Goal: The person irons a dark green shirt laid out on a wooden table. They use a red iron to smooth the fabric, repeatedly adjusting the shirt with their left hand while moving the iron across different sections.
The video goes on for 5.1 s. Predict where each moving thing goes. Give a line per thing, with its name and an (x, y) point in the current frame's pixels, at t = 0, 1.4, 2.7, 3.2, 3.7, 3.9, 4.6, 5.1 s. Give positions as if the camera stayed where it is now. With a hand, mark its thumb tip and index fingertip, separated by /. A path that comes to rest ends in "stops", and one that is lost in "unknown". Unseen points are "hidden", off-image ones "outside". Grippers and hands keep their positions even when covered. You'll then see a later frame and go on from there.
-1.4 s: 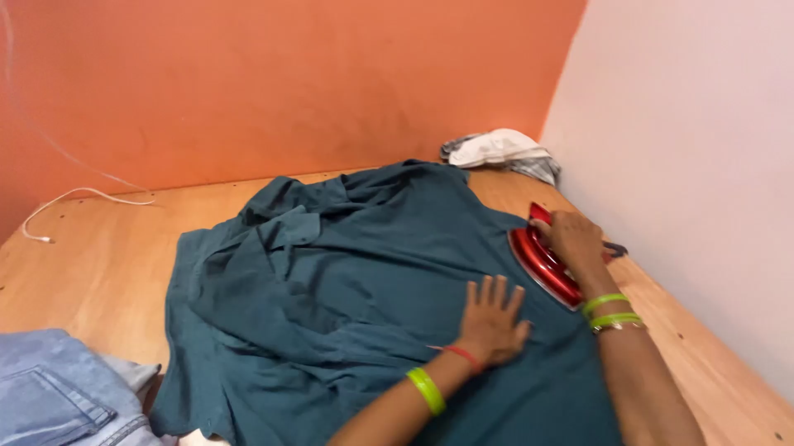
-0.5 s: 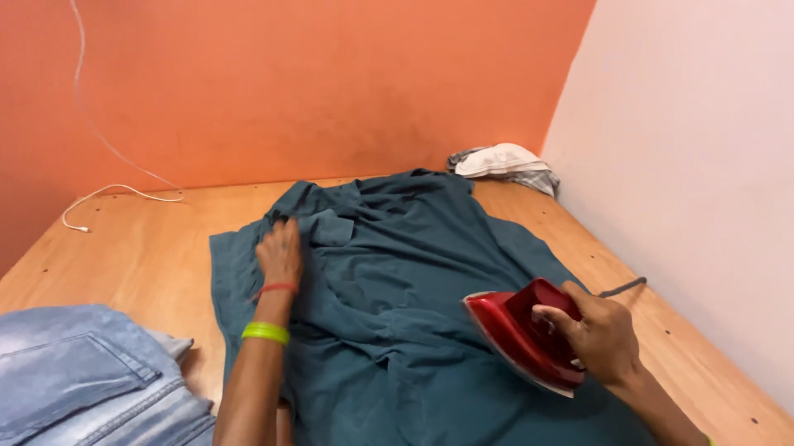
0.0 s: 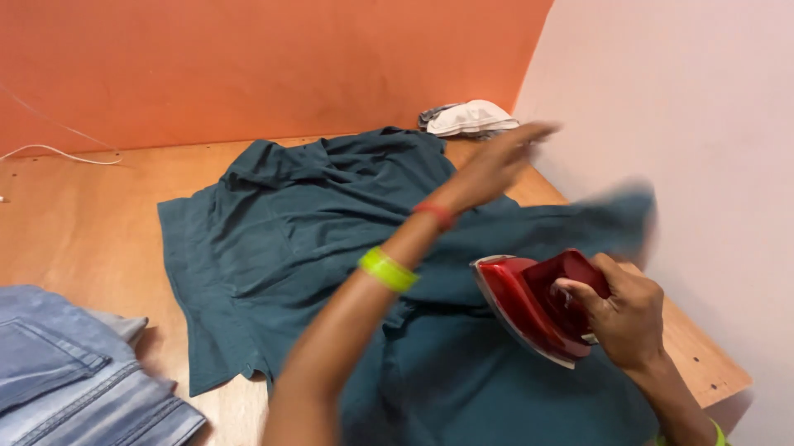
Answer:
red iron: (543, 307) (511, 257) (511, 260) (545, 260) (526, 276) (491, 285) (431, 250) (457, 303)
left hand: (532, 158)/(554, 128) (347, 256)/(348, 245) (413, 275)/(401, 244) (393, 284)/(381, 253) (377, 273)/(375, 253) (345, 273)/(341, 267) (333, 285)/(339, 265) (331, 287)/(337, 265)
right hand: (558, 279)/(584, 273) (487, 226)/(510, 225) (501, 220)/(521, 223) (537, 219)/(557, 228) (508, 248)/(532, 242) (470, 262)/(496, 250) (406, 216)/(427, 212) (431, 279)/(452, 267)

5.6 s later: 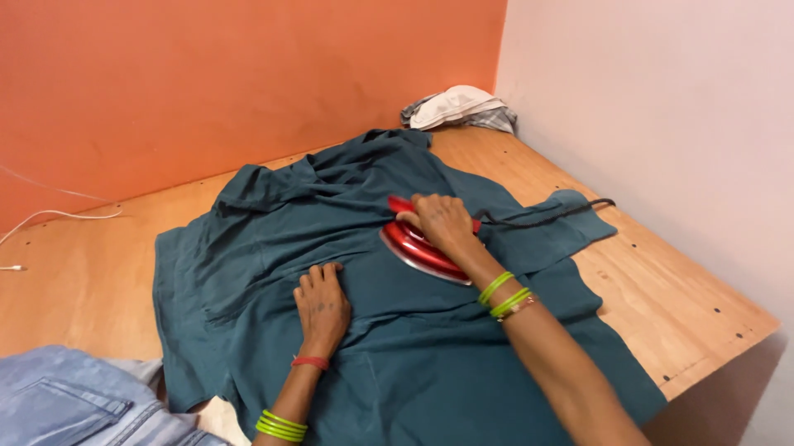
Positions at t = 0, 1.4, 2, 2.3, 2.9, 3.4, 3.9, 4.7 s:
red iron: (428, 245) (444, 253) (458, 247) (472, 249) (456, 244) (411, 243) (404, 208) (395, 198)
dark green shirt: (378, 291) (374, 288) (396, 288) (394, 285) (382, 268) (372, 268) (388, 272) (396, 267)
left hand: (335, 288)/(337, 266) (340, 286)/(339, 264) (394, 297)/(386, 266) (423, 303)/(409, 277) (393, 185)/(388, 172) (395, 155)/(395, 143) (332, 225)/(327, 214) (311, 220)/(307, 199)
right hand: (397, 215)/(423, 211) (414, 221)/(438, 216) (429, 217)/(452, 207) (447, 219)/(470, 210) (428, 207)/(451, 213) (385, 229)/(407, 219) (378, 177)/(401, 179) (370, 165)/(390, 170)

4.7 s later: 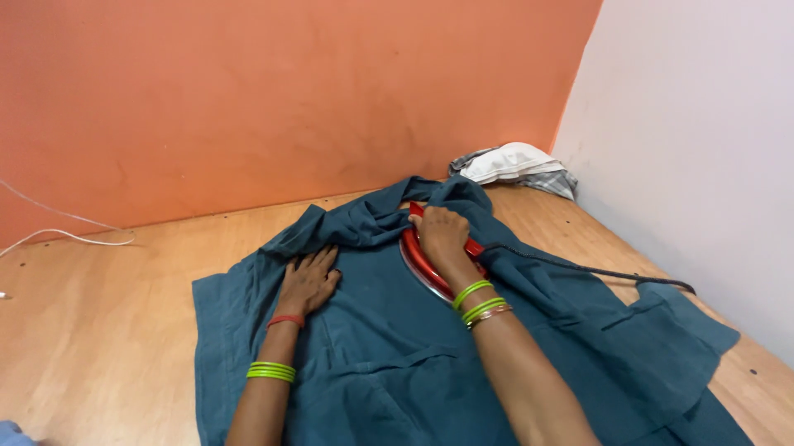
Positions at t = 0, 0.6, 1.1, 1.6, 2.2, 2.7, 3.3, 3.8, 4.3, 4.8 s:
red iron: (434, 258) (394, 283) (394, 305) (357, 285) (374, 295) (465, 271) (453, 279) (489, 319) (495, 309) (489, 337)
dark green shirt: (428, 341) (431, 343) (449, 352) (449, 352) (450, 352) (424, 347) (424, 347) (424, 347) (419, 334) (443, 310)
left hand: (335, 272)/(332, 246) (330, 257)/(337, 243) (288, 302)/(284, 277) (267, 308)/(278, 271) (278, 290)/(280, 278) (273, 297)/(263, 271) (367, 276)/(352, 253) (358, 270)/(344, 249) (354, 255)/(349, 251) (464, 196)/(459, 189)
right hand: (410, 218)/(431, 224) (362, 246)/(385, 240) (359, 292)/(380, 272) (322, 241)/(349, 243) (334, 271)/(363, 258) (439, 236)/(465, 238) (424, 256)/(453, 242) (464, 302)/(495, 293) (472, 303)/(502, 288) (465, 355)/(492, 323)

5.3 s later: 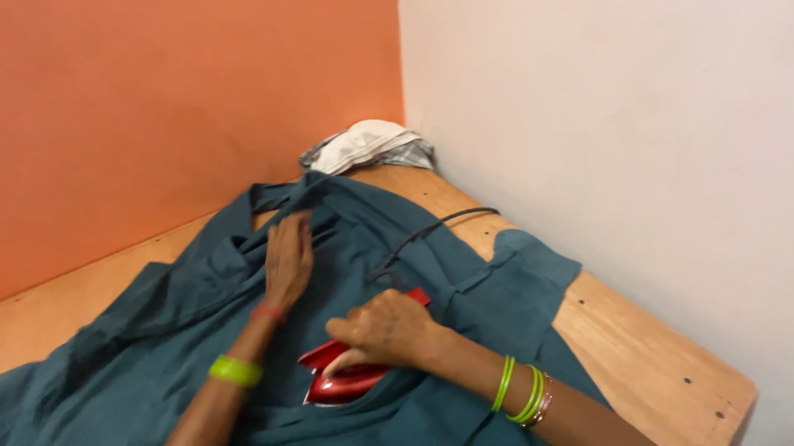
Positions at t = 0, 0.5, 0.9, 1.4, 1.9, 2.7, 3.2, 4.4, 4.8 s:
red iron: (356, 362) (402, 253) (392, 308) (418, 251) (389, 302) (354, 318) (360, 265) (319, 301) (377, 336)
dark green shirt: (323, 341) (301, 371) stops
left hand: (306, 229)/(307, 219) (267, 320)/(254, 290) (263, 316)/(250, 286) (267, 317)/(253, 288) (306, 292)/(304, 262) (287, 280)/(293, 253) (294, 312)/(294, 286) (236, 381)/(202, 347) (229, 366)/(199, 336)
right hand: (330, 381)/(359, 335) (363, 216)/(393, 214) (367, 302)/(389, 278) (384, 213)/(410, 214) (361, 305)/(375, 270) (325, 315)/(351, 289) (318, 242)/(351, 232) (272, 283)/(300, 260) (382, 325)/(408, 304)

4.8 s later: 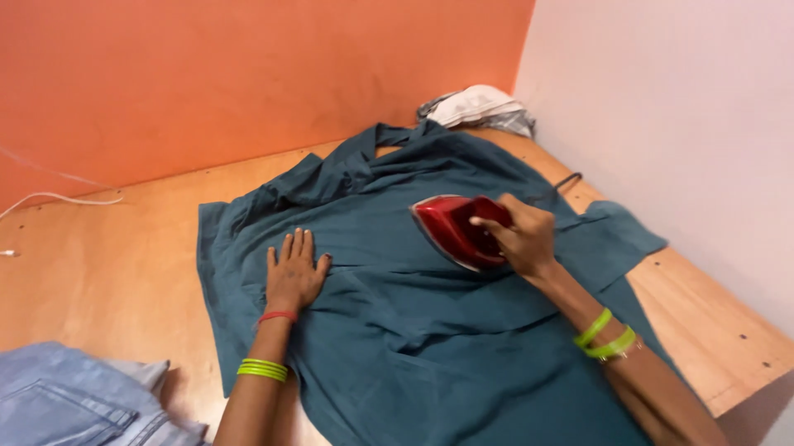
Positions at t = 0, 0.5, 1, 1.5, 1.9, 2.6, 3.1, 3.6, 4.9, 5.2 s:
red iron: (464, 232) (524, 369) (475, 317) (444, 235) (488, 325) (519, 266) (534, 337) (515, 324) (525, 367) (561, 359)
dark green shirt: (422, 279) (429, 274) (395, 247) (405, 238) (382, 256) (394, 271) stops
left hand: (327, 257)/(307, 232) (459, 295)/(460, 264) (405, 192)/(408, 173) (347, 271)/(326, 255) (248, 302)/(239, 268) (246, 270)/(236, 249) outside (349, 294)/(334, 255) (277, 293)/(273, 259) (297, 287)/(290, 268)
right hand: (471, 221)/(491, 213) (526, 367)/(555, 339) (449, 313)/(476, 289) (416, 216)/(440, 204) (460, 317)/(480, 294) (491, 230)/(520, 230) (513, 329)/(516, 299) (478, 298)/(503, 286) (498, 353)/(501, 331) (532, 340)/(545, 318)

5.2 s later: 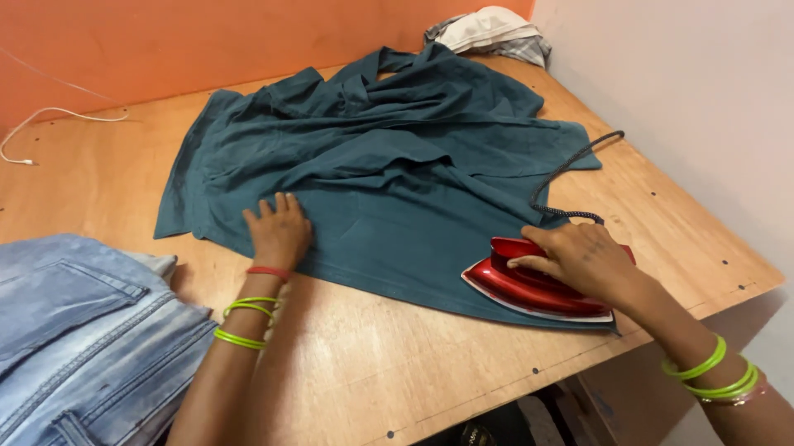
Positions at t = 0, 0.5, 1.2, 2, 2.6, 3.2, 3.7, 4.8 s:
red iron: (540, 285) (519, 286) (384, 256) (563, 318) (542, 266) (498, 256) (463, 253) (406, 207)
left hand: (302, 219)/(296, 201) (400, 276)/(403, 268) (312, 224)/(303, 198) (324, 226)/(320, 197) (456, 187)/(455, 184) (417, 175)/(428, 164) (326, 217)/(313, 192) (293, 226)/(288, 199)
right hand: (515, 267)/(530, 250) (504, 267)/(516, 245) (350, 239)/(374, 222) (538, 295)/(550, 276) (511, 225)/(539, 229) (468, 230)/(495, 225) (433, 243)/(454, 220) (367, 168)/(397, 173)

